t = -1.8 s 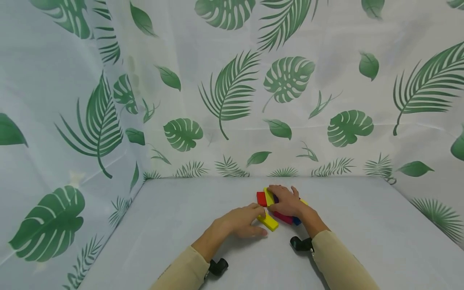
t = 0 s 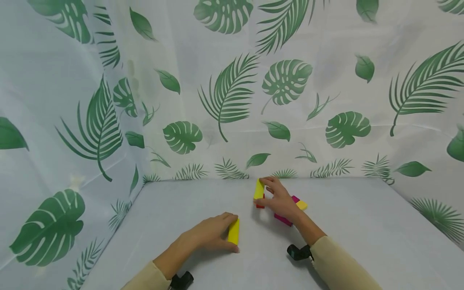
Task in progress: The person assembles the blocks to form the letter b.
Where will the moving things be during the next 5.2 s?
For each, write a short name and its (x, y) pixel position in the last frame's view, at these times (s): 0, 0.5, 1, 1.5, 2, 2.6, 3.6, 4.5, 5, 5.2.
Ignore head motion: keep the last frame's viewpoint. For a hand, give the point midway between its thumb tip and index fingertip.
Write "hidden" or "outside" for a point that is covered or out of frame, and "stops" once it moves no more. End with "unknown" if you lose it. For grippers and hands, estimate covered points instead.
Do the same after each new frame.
long yellow block: (233, 232) (233, 238) (234, 247) (233, 248) (233, 249) (236, 249) (236, 254) stops
shorter yellow block: (259, 191) (244, 198) (239, 206) (237, 219) (235, 221) (237, 221) (236, 224) stops
left hand: (248, 233) (246, 239) (245, 246) (242, 250) (243, 250) (247, 250) (247, 256) stops
right hand: (263, 189) (247, 198) (244, 206) (241, 217) (241, 219) (242, 219) (244, 222) (243, 223) (251, 199) (255, 195)

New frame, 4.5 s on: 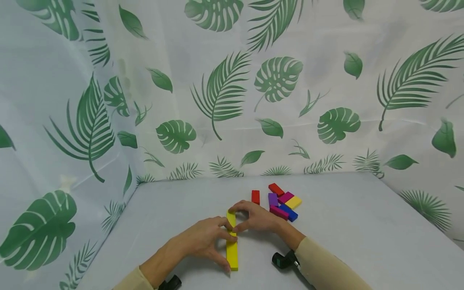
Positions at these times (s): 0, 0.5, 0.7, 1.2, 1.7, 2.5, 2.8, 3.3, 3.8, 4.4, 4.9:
short red block: (255, 197) (255, 197) (255, 197) (255, 197) (255, 198) (252, 199) (247, 200) (238, 198) (237, 200) (236, 201) (232, 203)
right hand: (239, 220) (245, 196) (249, 192) (255, 196) (260, 198) (258, 199) (253, 200) (244, 196) (245, 196) (243, 198) (240, 201)

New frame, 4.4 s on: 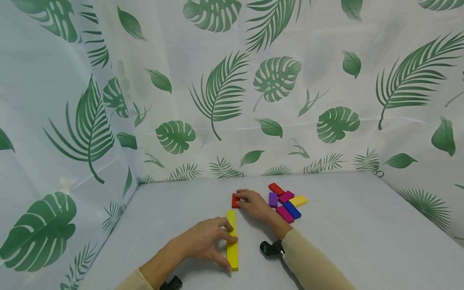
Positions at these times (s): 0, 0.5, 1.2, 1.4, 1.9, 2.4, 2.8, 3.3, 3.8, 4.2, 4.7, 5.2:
right hand: (243, 198) (240, 201) (239, 202) (239, 202) (239, 202) (238, 203) (239, 202) (238, 203) (240, 198) (248, 190) (260, 187) (270, 185)

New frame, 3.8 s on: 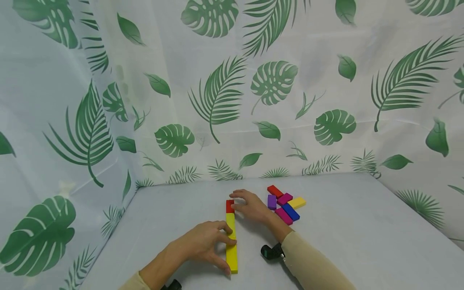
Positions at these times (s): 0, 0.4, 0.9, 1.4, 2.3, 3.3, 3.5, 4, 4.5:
purple block: (272, 202) (272, 202) (272, 202) (272, 202) (271, 202) (266, 202) (262, 202) (254, 198) (239, 194)
right hand: (239, 200) (247, 192) (259, 189) (269, 187) (275, 197) (269, 202) (266, 202) (259, 197) (245, 193)

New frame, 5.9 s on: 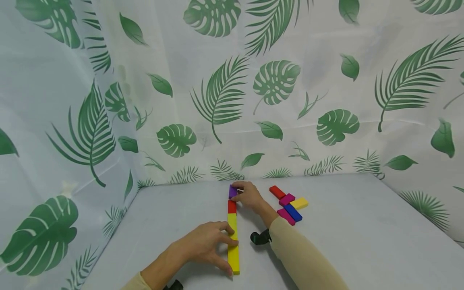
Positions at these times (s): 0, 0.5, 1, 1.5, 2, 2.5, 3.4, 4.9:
right hand: (239, 191) (239, 193) (238, 193) (238, 193) (238, 193) (238, 193) (239, 192) (268, 178)

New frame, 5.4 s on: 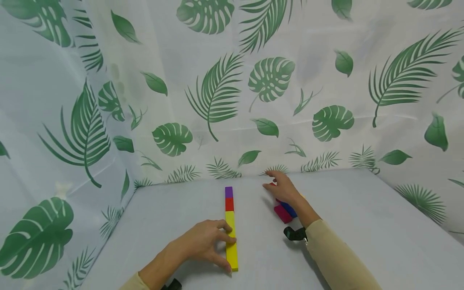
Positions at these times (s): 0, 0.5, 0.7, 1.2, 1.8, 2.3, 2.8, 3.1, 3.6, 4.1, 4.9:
red rectangular block: (274, 188) (274, 188) (273, 187) (272, 188) (267, 184) (257, 186) (248, 198) (246, 204) (244, 206) (242, 210) (242, 215)
right hand: (272, 178) (275, 183) (276, 185) (278, 188) (273, 183) (262, 186) (253, 198) (250, 203) (248, 205) (247, 210) (247, 216)

